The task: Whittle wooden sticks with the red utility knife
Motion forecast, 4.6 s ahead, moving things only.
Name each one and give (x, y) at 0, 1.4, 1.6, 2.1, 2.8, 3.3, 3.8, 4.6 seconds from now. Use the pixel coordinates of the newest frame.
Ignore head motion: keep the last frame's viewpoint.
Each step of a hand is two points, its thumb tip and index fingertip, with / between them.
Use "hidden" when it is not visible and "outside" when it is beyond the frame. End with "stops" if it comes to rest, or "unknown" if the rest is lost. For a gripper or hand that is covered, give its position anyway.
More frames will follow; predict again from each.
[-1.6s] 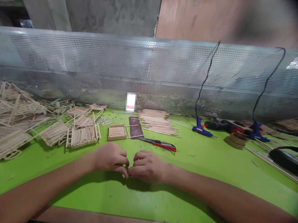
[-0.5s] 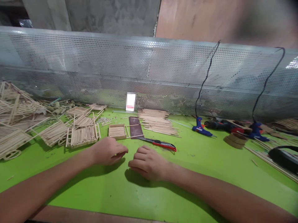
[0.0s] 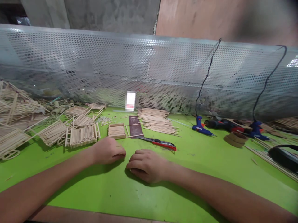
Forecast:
red utility knife: (158, 142) (153, 144) (153, 144) (153, 145) (152, 145) (152, 145) (152, 145) (142, 162)
left hand: (126, 154)/(123, 156) (118, 143)/(123, 149) (118, 142)/(123, 147) (118, 143)/(123, 148) (110, 141)/(120, 144) (117, 143)/(123, 145) (117, 146)/(123, 148) (123, 150)/(123, 154)
right hand: (131, 171)/(127, 169) (151, 144)/(153, 142) (151, 145)/(152, 144) (151, 146)/(151, 144) (150, 146)/(151, 145) (150, 145)/(150, 145) (150, 146)/(150, 145) (144, 162)/(146, 163)

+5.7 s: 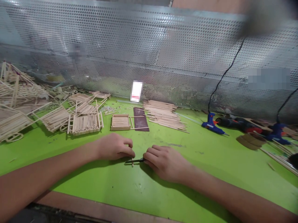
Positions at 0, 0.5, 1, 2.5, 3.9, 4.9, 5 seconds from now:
left hand: (131, 154)/(134, 156) (133, 153)/(131, 154) (130, 158)/(130, 160) (125, 156)/(132, 159) (125, 164)/(119, 166) (131, 161)/(136, 155) (131, 162)/(135, 155)

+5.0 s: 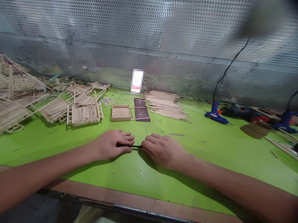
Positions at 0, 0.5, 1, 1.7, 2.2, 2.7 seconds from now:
red utility knife: (140, 147) (141, 147) (139, 146) (135, 146) (135, 145) (129, 145)
short wooden stick: hidden (131, 143) (128, 143) (125, 145) (125, 142) (122, 142)
left hand: (132, 150)/(137, 144) (132, 145)/(129, 146) (128, 144)/(124, 147) (123, 148)/(129, 144) (125, 143)/(121, 146) (119, 144)/(115, 147)
right hand: (144, 148)/(146, 149) (145, 148)/(147, 150) (141, 147)/(144, 149) (137, 147)/(140, 148) (137, 146)/(140, 148) (131, 146)/(133, 146)

